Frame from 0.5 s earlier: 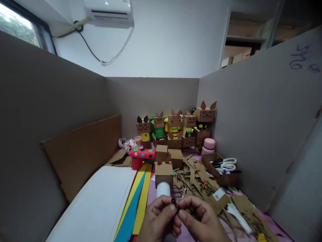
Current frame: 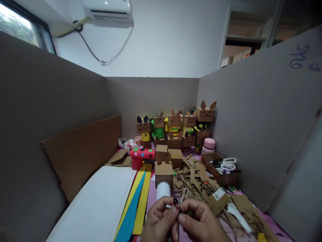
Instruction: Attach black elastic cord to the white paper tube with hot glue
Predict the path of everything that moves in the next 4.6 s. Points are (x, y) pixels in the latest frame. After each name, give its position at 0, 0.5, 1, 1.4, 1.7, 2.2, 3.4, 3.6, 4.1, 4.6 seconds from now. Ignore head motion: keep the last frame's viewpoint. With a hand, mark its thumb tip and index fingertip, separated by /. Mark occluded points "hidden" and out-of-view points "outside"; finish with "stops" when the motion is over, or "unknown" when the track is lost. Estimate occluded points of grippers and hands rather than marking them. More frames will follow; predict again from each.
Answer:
black elastic cord: (177, 205) (177, 205) (179, 206) (180, 202) (182, 209) (180, 211) (173, 204) (168, 204) (175, 207) (176, 202)
left hand: (178, 206)/(178, 209) (178, 205)/(178, 210) (169, 195)/(178, 196) (178, 204)/(180, 200) (181, 208)/(182, 204) (181, 209)/(183, 210) (175, 199)/(174, 203) (165, 195)/(167, 198) (175, 199)/(175, 208) (180, 205)/(182, 207)
right hand: (178, 218)/(177, 220) (180, 215)/(176, 218) (184, 205)/(179, 213) (185, 204)/(182, 212) (181, 207)/(182, 220) (179, 208)/(180, 221) (178, 205)/(175, 226) (175, 213)/(176, 233) (180, 215)/(170, 213) (177, 212)/(177, 228)

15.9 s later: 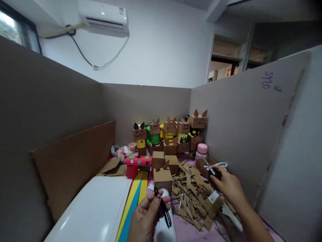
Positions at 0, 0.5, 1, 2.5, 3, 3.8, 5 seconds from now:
black elastic cord: (164, 208) (150, 200) (150, 209) (174, 205) (173, 213) (172, 213) (170, 210)
left hand: (163, 196)/(161, 193) (149, 191)/(148, 189) (151, 195)/(151, 194) (168, 198)/(175, 197) (176, 208)/(171, 218) (172, 203)/(169, 211) (164, 196)/(163, 205)
right hand: (213, 176)/(211, 169) (213, 173)/(215, 170) (212, 174)/(213, 170) (176, 212)/(175, 229) (177, 213)/(170, 224) (176, 214)/(173, 231) (181, 202)/(171, 216)

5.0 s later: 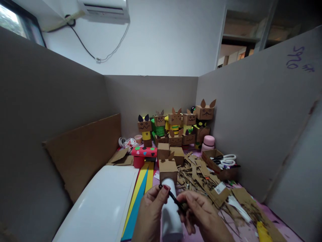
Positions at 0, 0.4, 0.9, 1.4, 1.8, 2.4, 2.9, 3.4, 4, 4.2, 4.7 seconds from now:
black elastic cord: (174, 199) (173, 201) (175, 201) (175, 204) (176, 204) (171, 207) (174, 208) (176, 207) (175, 208) (173, 206) (172, 205)
left hand: (169, 185)/(168, 194) (172, 186)/(169, 199) (173, 187)/(170, 199) (171, 187)/(170, 200) (173, 189)/(170, 201) (169, 186)/(167, 194) (172, 188)/(170, 199) (173, 188)/(171, 200) (171, 188)/(169, 199) (168, 187)/(167, 198) (171, 187)/(168, 195)
right hand: (185, 192)/(176, 204) (180, 204)/(175, 212) (181, 203)/(178, 207) (182, 202)/(179, 211) (183, 202)/(178, 208) (181, 212)/(176, 212) (182, 205)/(179, 215) (184, 203)/(185, 211) (184, 211)/(186, 218) (184, 208)/(183, 215) (173, 232)/(173, 227)

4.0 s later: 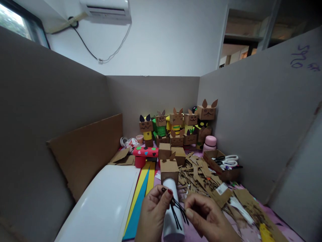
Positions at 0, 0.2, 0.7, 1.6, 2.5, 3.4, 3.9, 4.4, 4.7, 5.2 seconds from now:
left hand: (172, 188)/(170, 199) (170, 187)/(168, 198) (172, 187)/(169, 195) (168, 186)/(165, 193) (167, 186)/(165, 193) (168, 186)/(166, 194) (172, 189)/(169, 198) stops
right hand: (185, 211)/(187, 218) (185, 208)/(184, 216) (174, 232)/(174, 227) (175, 239)/(179, 234) (178, 230)/(179, 222) (182, 237)/(178, 223) (182, 220)/(184, 221) (184, 221)/(186, 222) (185, 220)/(186, 222) (188, 217)/(190, 220)

